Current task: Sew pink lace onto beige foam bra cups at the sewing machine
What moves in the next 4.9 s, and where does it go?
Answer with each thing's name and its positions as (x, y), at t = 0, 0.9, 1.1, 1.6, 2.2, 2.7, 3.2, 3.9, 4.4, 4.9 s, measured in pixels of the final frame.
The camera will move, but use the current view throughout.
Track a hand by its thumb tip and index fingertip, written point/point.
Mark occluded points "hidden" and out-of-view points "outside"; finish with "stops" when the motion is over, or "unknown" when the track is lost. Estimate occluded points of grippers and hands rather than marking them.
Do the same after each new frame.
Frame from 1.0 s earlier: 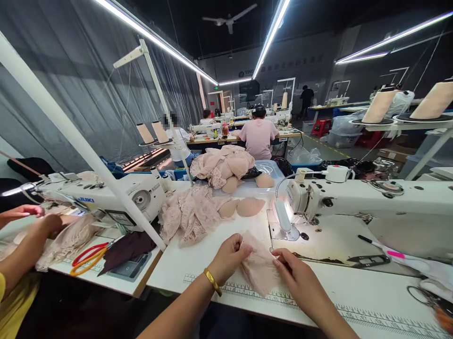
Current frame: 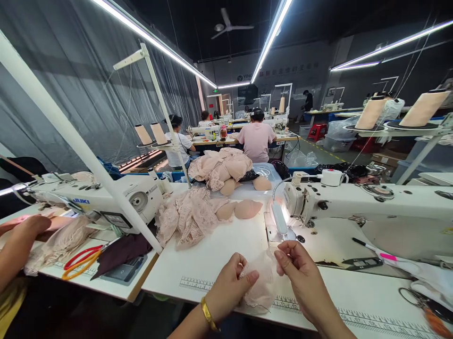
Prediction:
pink lace and mesh piece: (260, 281) (262, 287) (264, 290) (255, 289) (253, 279) (255, 292) (250, 275) (258, 279) (255, 263) (250, 232)
beige foam bra cup: (248, 209) (248, 209) (248, 209) (248, 209) (248, 209) (248, 209) (249, 209) (263, 262) (262, 255) (272, 243)
left hand: (256, 268)/(244, 266) (253, 283)/(250, 290) (251, 295)/(251, 303) (253, 284)/(249, 278) (252, 267)/(244, 265) (258, 295)/(248, 280) (253, 209)/(250, 206) (261, 255)/(253, 248) (258, 253)/(253, 246) (268, 248)/(269, 250)
right hand: (276, 250)/(277, 253) (277, 296)/(275, 299) (272, 274)/(273, 280) (315, 297)/(316, 312) (286, 315)/(282, 327) (264, 265)/(267, 279) (270, 237)/(273, 248) (274, 240)/(273, 252) (275, 251)/(275, 256) (290, 244)/(279, 249)

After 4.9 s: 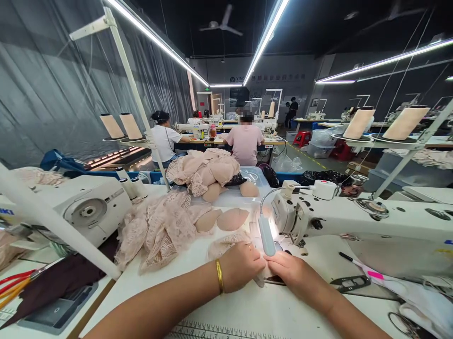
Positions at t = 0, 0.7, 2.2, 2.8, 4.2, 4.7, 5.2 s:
pink lace and mesh piece: (234, 250) (236, 251) (269, 262) (242, 254) (253, 305) (270, 296) (271, 289)
beige foam bra cup: (258, 264) (266, 260) (269, 262) (249, 260) (252, 314) (272, 302) (274, 293)
left hand: (252, 270)/(253, 274) (257, 267)/(260, 266) (262, 248)/(263, 250) (268, 312)/(273, 298) (238, 272)/(241, 275) (261, 267)/(265, 266) (270, 292)/(276, 288)
right hand: (278, 267)/(266, 273) (288, 268)/(273, 272) (286, 263)/(274, 264) (268, 263)/(269, 256) unknown

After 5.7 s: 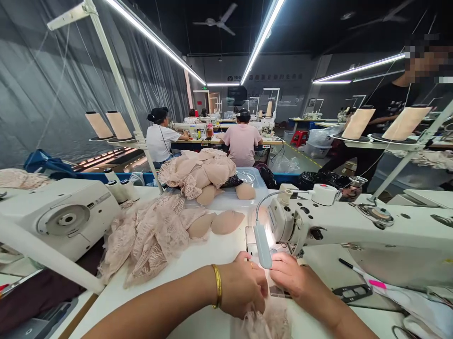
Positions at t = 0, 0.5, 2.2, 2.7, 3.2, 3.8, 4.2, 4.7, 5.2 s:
pink lace and mesh piece: (268, 311) (283, 301) hidden (271, 281) (270, 281) (275, 266) stops
beige foam bra cup: (268, 281) (279, 284) hidden (271, 274) (271, 274) (275, 264) (276, 269) stops
left hand: (252, 311)/(256, 315) (270, 313)/(274, 315) unknown
right hand: (277, 272)/(265, 281) (287, 272)/(271, 275) unknown

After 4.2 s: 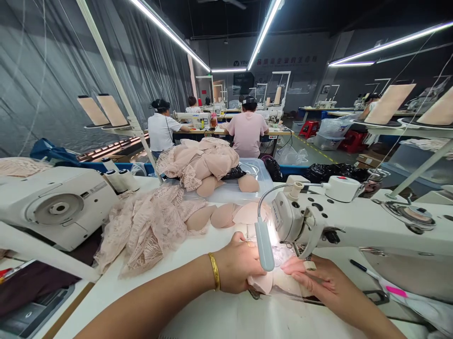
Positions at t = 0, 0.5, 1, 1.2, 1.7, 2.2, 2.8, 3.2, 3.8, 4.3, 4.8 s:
pink lace and mesh piece: (277, 269) (277, 264) (276, 265) (276, 266) (276, 265) (276, 266) (275, 268) (270, 253) (256, 227) (254, 224) (244, 233)
beige foam bra cup: (277, 269) (277, 267) (276, 268) (276, 269) (278, 269) (278, 270) (277, 271) (272, 257) (258, 231) (256, 226) (246, 235)
right hand: (292, 274)/(287, 284) (289, 267)/(277, 257) (289, 266)/(279, 259) (293, 264)/(285, 259) (295, 259)/(289, 257) (295, 261)/(292, 263) (293, 268)/(287, 265) (285, 288)/(281, 294) (283, 273)/(273, 263) stops

